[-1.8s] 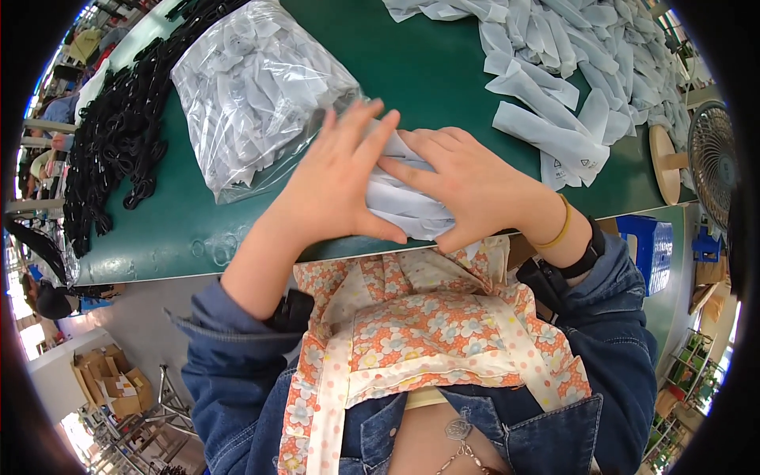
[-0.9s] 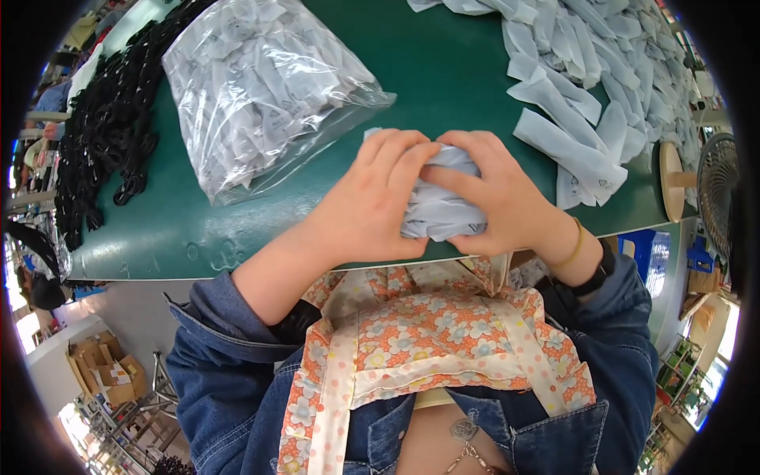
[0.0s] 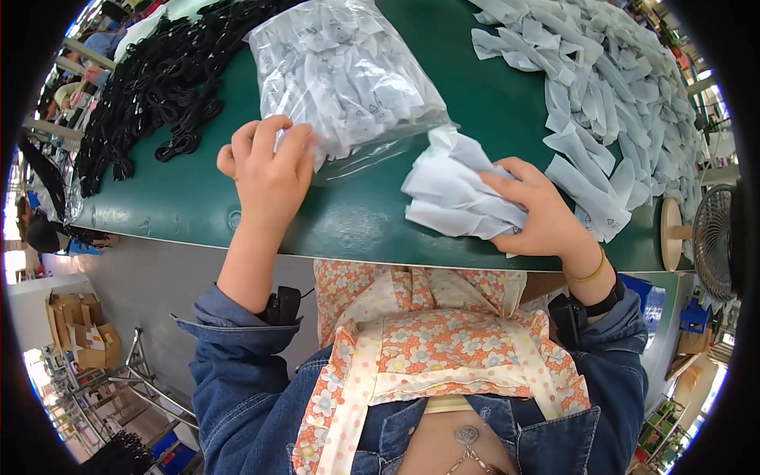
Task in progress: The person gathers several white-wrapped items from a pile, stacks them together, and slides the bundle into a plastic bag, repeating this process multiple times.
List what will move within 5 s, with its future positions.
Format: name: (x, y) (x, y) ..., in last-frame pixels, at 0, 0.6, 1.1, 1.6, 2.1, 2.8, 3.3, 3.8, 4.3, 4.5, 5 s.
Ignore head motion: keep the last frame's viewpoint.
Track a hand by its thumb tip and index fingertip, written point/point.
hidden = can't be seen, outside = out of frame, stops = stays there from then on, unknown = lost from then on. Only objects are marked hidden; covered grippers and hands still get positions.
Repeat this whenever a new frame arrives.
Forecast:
clear plastic bag of white packets: (344, 85) (342, 74) (358, 87) (390, 94) stops
bundle of white-wrapped packets: (461, 190) (346, 79) hidden hidden hidden hidden hidden hidden hidden hidden hidden
white-wrapped packet: (584, 192) (584, 192) (584, 192) (580, 194) (554, 209) (480, 203) (476, 211) (463, 181) (467, 159) (479, 164) (496, 157)
white-wrapped packet: (582, 160) (582, 160) (582, 160) (582, 160) (562, 171) (501, 157) (500, 165) (493, 165) (496, 168) (503, 174) (505, 174)
left hand: (311, 145)/(302, 125) (320, 142)/(313, 135) (296, 197)/(289, 212) (457, 241)/(463, 226) (508, 212)/(516, 195) (453, 223)/(456, 191) (479, 239)/(472, 191) (439, 179)/(441, 162) (475, 117)/(456, 131) (470, 183)/(449, 154) (492, 195)/(490, 169)
right hand: (499, 236)/(477, 182) (331, 141)/(330, 81) (329, 171)/(322, 119) (576, 224)/(589, 204) (583, 233)/(595, 205) (522, 163)/(525, 159) (515, 192)/(525, 168) (511, 196)/(519, 174) (513, 196)/(521, 175) (514, 196)/(521, 183) (507, 188)/(506, 174)

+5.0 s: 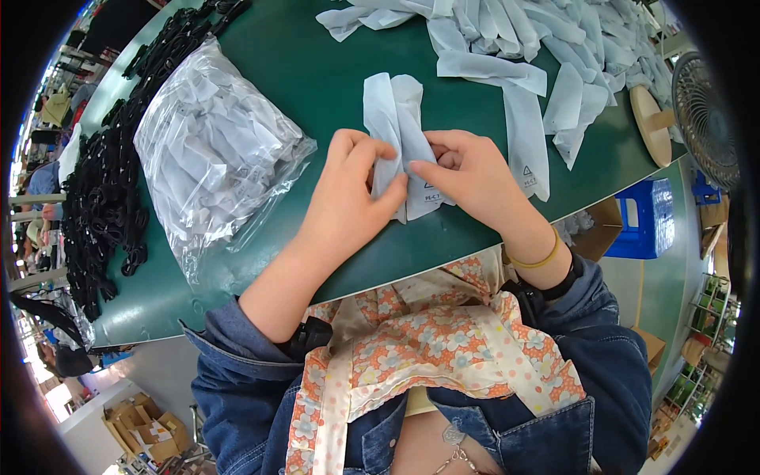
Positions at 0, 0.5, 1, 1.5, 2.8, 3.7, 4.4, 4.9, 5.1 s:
bundle of white-wrapped packets: hidden (414, 146) (420, 149) (415, 144) (421, 145) (428, 145) (397, 183) (412, 205) (397, 196)
white-wrapped packet: (490, 71) (519, 81) (459, 136) (446, 130) hidden hidden hidden hidden hidden
white-wrapped packet: (526, 140) (526, 140) (526, 140) (526, 140) (461, 146) hidden hidden hidden hidden
white-wrapped packet: hidden (472, 39) (472, 39) (472, 39) (474, 37) (520, 139) hidden hidden hidden
left hand: (400, 180)/(385, 151) (431, 201)/(433, 158) (430, 200)/(433, 157) (427, 198)/(433, 154) (427, 191)/(447, 141) (434, 184)/(450, 136) (384, 250)/(388, 180) (397, 240)/(402, 158) (384, 257)/(379, 186)
right hand: (415, 162)/(413, 144) (511, 83)/(509, 70) (461, 172)/(464, 137) (450, 177)/(446, 138) (494, 66)/(491, 52) (506, 136)/(518, 113) (442, 231)/(401, 151) (440, 228)/(390, 186) (450, 221)/(398, 173)

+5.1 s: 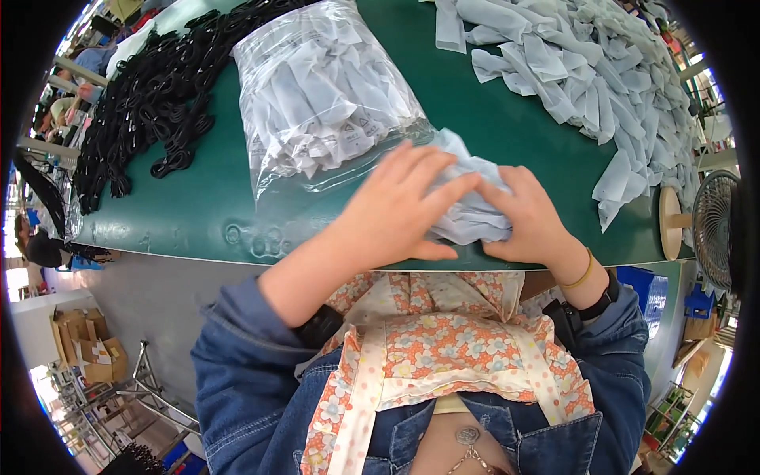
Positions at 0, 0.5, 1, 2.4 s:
clear plastic bag of white packets: (325, 97) (325, 97) (351, 83) (332, 91)
bundle of white-wrapped packets: (468, 196) (382, 173) (520, 146) hidden
left hand: (437, 245)/(471, 176) (347, 143)/(352, 122) (334, 137)/(336, 116) (416, 113)/(397, 58)
right hand: (495, 236)/(473, 179) (422, 213)/(398, 148) (497, 207)/(549, 151) (470, 121)/(473, 98)

